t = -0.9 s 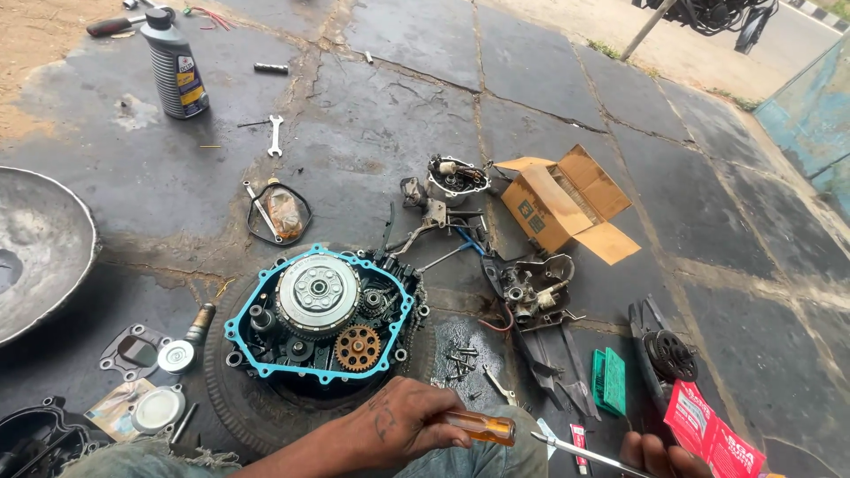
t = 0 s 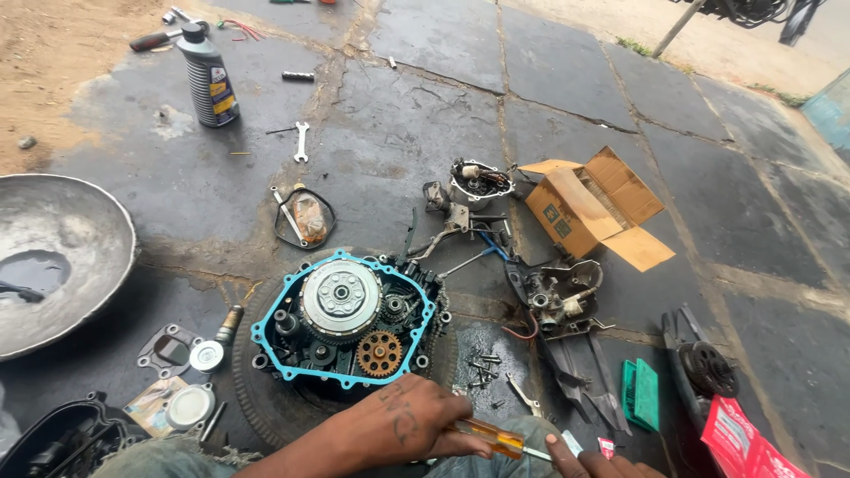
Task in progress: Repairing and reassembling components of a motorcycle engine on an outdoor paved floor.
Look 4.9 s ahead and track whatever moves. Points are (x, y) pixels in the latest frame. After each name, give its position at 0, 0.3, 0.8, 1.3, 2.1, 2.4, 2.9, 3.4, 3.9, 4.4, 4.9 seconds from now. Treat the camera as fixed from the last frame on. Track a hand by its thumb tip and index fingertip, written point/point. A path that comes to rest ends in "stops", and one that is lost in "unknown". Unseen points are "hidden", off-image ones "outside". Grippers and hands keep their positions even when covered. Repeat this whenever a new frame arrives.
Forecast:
orange-handled screwdriver: (515, 446) (514, 455) (534, 356) (477, 300) (439, 236) (420, 233) (456, 252) (477, 270) (478, 273) (479, 272) (490, 281)
left hand: (485, 454)/(456, 430) (498, 467)/(476, 457) (481, 410)/(476, 383) (381, 327)/(374, 256) (374, 316)/(373, 249) (373, 317)/(374, 251) (400, 328)/(374, 285) (399, 341)/(372, 293) (399, 312)/(369, 295) (380, 291)/(371, 290) (374, 286)/(371, 282)
right hand: (577, 471)/(553, 433) (547, 451)/(530, 423) (495, 381)/(494, 356) (498, 317)/(502, 285) (452, 224)/(477, 205) (424, 222)/(445, 199) (470, 240)/(489, 216) (508, 251)/(523, 244) (509, 255)/(521, 254) (511, 256)/(524, 255) (520, 272)/(532, 267)

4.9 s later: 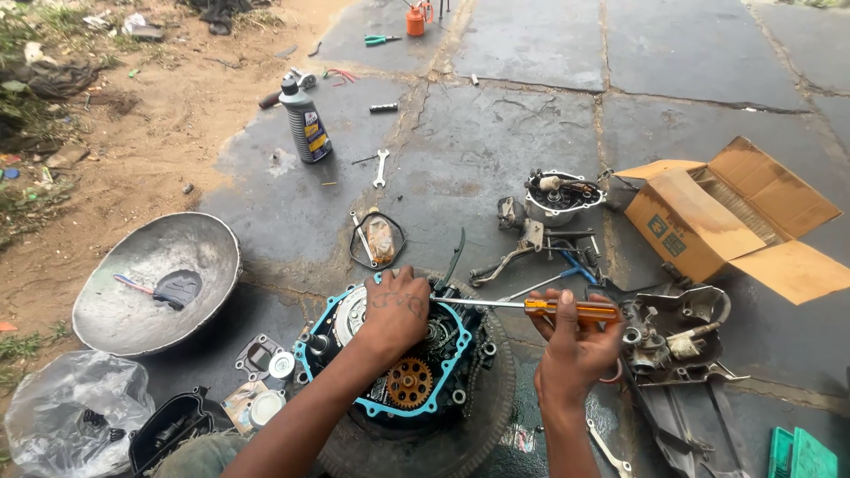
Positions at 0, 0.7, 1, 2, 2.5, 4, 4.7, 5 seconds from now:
orange-handled screwdriver: (531, 307) (478, 310) (430, 279) (407, 241) (604, 320) (597, 332) (535, 317) (525, 333)
left hand: (416, 306)/(416, 302) (422, 351)/(410, 280) (409, 346)/(400, 276) (416, 344)/(407, 288) (425, 303)/(416, 300) (454, 360)/(466, 345) outside/(410, 440) (394, 446)/(403, 423)
right hand: (566, 297)/(586, 292) (480, 317)/(511, 291) (422, 288)/(432, 252) (402, 255)/(405, 218) (646, 315)/(688, 302) (616, 329)/(636, 341) (544, 338)/(550, 337) (530, 322)/(532, 320)

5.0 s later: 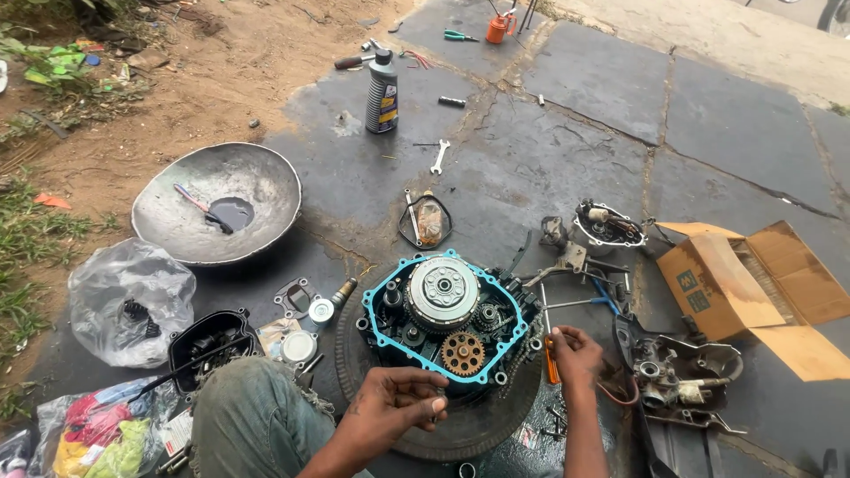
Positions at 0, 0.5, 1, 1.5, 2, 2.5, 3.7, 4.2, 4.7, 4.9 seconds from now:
orange-handled screwdriver: (549, 343) (548, 322) stops
engine crankcase with blue gasket: (445, 316) (445, 316) (445, 316) (445, 316) (445, 316) (447, 328) (463, 322) (458, 325) (469, 319) (459, 303)
metal timing chain: (515, 365) (525, 363) (533, 351) (532, 351) (530, 352) (378, 376) stops
left hand: (442, 403)/(448, 387) (453, 394)/(455, 381) (483, 321)/(485, 301) (488, 283)/(496, 281) (347, 322)/(349, 301) (346, 335)/(349, 312) (363, 288)/(386, 290) (434, 245)/(441, 267) (454, 224)/(452, 245) (392, 292)/(379, 279)
right hand: (556, 334)/(557, 332) (537, 333)/(541, 327) (538, 328)/(540, 325) (540, 329)/(541, 324) (555, 299)/(539, 304) (529, 273)/(505, 286) (530, 350)/(508, 349) unknown

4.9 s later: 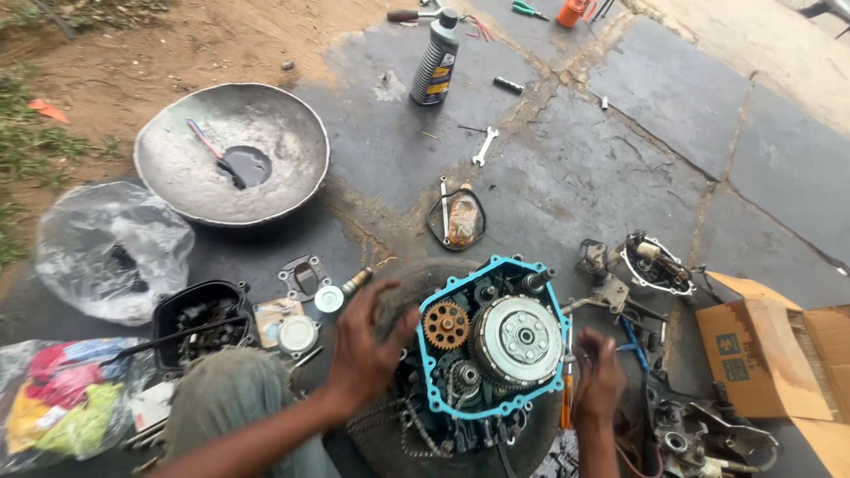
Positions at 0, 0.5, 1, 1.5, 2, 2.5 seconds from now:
engine crankcase with blue gasket: (489, 343) (479, 346) (493, 335) (492, 354) (487, 367) (487, 367)
left hand: (416, 317)/(397, 289) (475, 457)/(388, 425) (443, 415)/(410, 383) (414, 408)/(388, 357) (420, 464)/(369, 404) outside/(505, 436)
right hand: (614, 345)/(586, 335) (547, 304)/(528, 297) (558, 314)/(546, 309) (576, 361)/(559, 354) (619, 399)/(627, 387) unknown

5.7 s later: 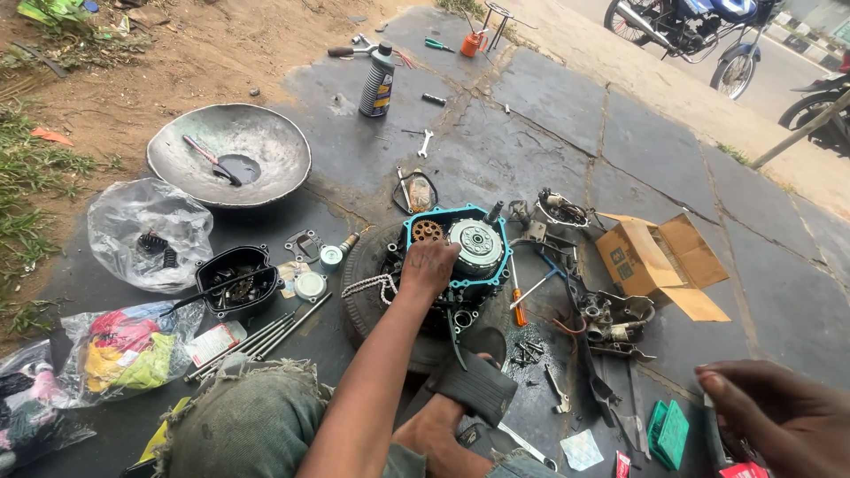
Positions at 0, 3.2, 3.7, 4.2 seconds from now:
left hand: (444, 251)/(446, 257) (462, 251)/(497, 200) stops

